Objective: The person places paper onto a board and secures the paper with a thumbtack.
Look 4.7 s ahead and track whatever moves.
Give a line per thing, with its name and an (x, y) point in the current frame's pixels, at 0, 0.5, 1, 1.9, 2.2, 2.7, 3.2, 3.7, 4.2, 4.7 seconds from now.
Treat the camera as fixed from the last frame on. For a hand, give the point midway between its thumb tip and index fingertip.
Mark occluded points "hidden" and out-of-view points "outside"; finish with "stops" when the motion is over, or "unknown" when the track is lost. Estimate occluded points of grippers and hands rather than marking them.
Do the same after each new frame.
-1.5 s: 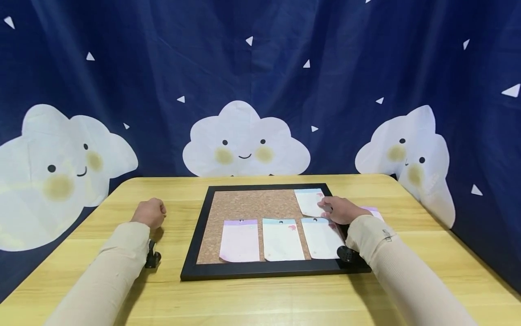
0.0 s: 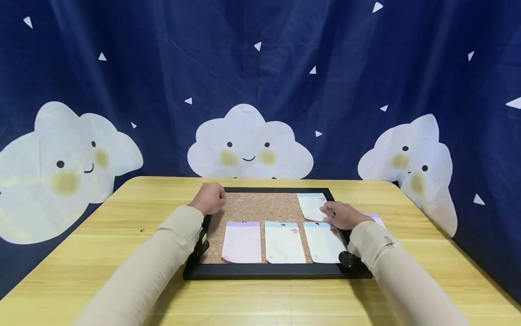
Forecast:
small metal thumbtack: hidden hidden hidden hidden (279, 192) (287, 191) (297, 193) (302, 195) (307, 198) hidden
left hand: (220, 203) (238, 203) (253, 203) (272, 199) (279, 195) (285, 192) (296, 194) (301, 198) (305, 198) (307, 196)

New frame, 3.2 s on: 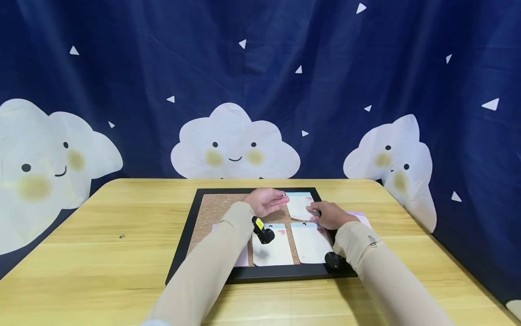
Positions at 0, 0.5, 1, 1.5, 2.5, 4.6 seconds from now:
small metal thumbtack: (284, 194) (289, 196) (294, 199) hidden hidden hidden
left hand: (283, 195) (289, 198) (292, 198) (294, 196) (299, 196) (295, 200)

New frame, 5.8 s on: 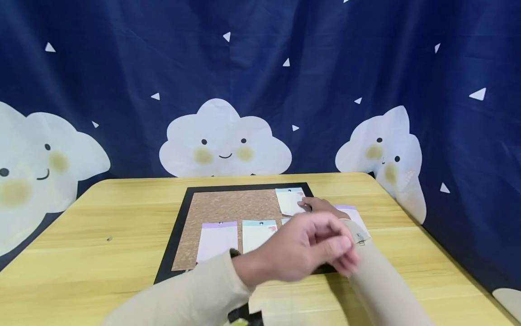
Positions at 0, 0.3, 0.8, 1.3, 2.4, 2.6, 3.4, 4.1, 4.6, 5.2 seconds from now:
purple note paper: (353, 216) (353, 216) (353, 216) (353, 216) (353, 216) (353, 216) (349, 219) (345, 215) (341, 197) (321, 189)
left hand: (345, 249) (335, 308) (249, 306) (178, 277) (180, 300) stops

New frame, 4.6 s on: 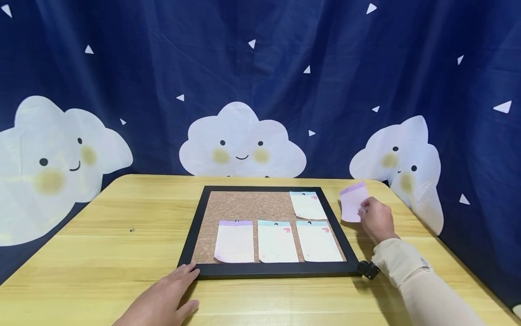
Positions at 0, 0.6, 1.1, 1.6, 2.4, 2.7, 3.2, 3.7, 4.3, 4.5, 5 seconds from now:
purple note paper: (355, 203) (335, 193) (318, 194) (305, 195) (285, 200) (280, 201) (276, 204) stops
right hand: (362, 208) (343, 199) (327, 199) (314, 200) (293, 205) (288, 206) (281, 212) (278, 212) stops

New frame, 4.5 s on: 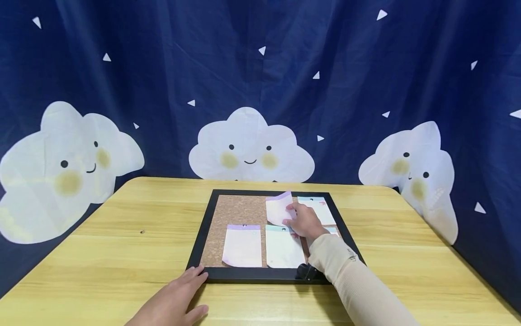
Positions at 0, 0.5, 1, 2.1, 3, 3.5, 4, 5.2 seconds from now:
small metal thumbtack: (142, 232) (142, 232) (142, 232) (142, 232) hidden hidden hidden (217, 214)
left hand: (209, 297) (210, 296) (209, 295) (204, 285) (147, 244) (131, 238) (142, 239) (215, 219)

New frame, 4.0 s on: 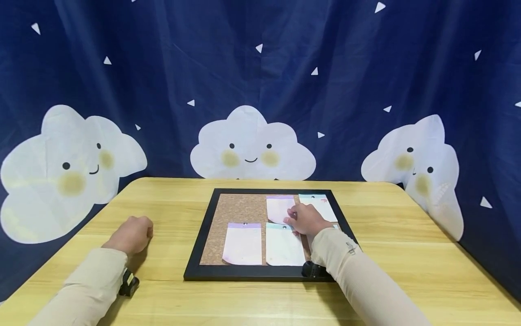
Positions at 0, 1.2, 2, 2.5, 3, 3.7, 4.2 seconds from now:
small metal thumbtack: hidden (215, 212) (235, 208) (244, 200) (252, 193) (266, 192) (276, 194)
left hand: (143, 238) (215, 218) (235, 212) (244, 208) (250, 194) (253, 187) (273, 192)

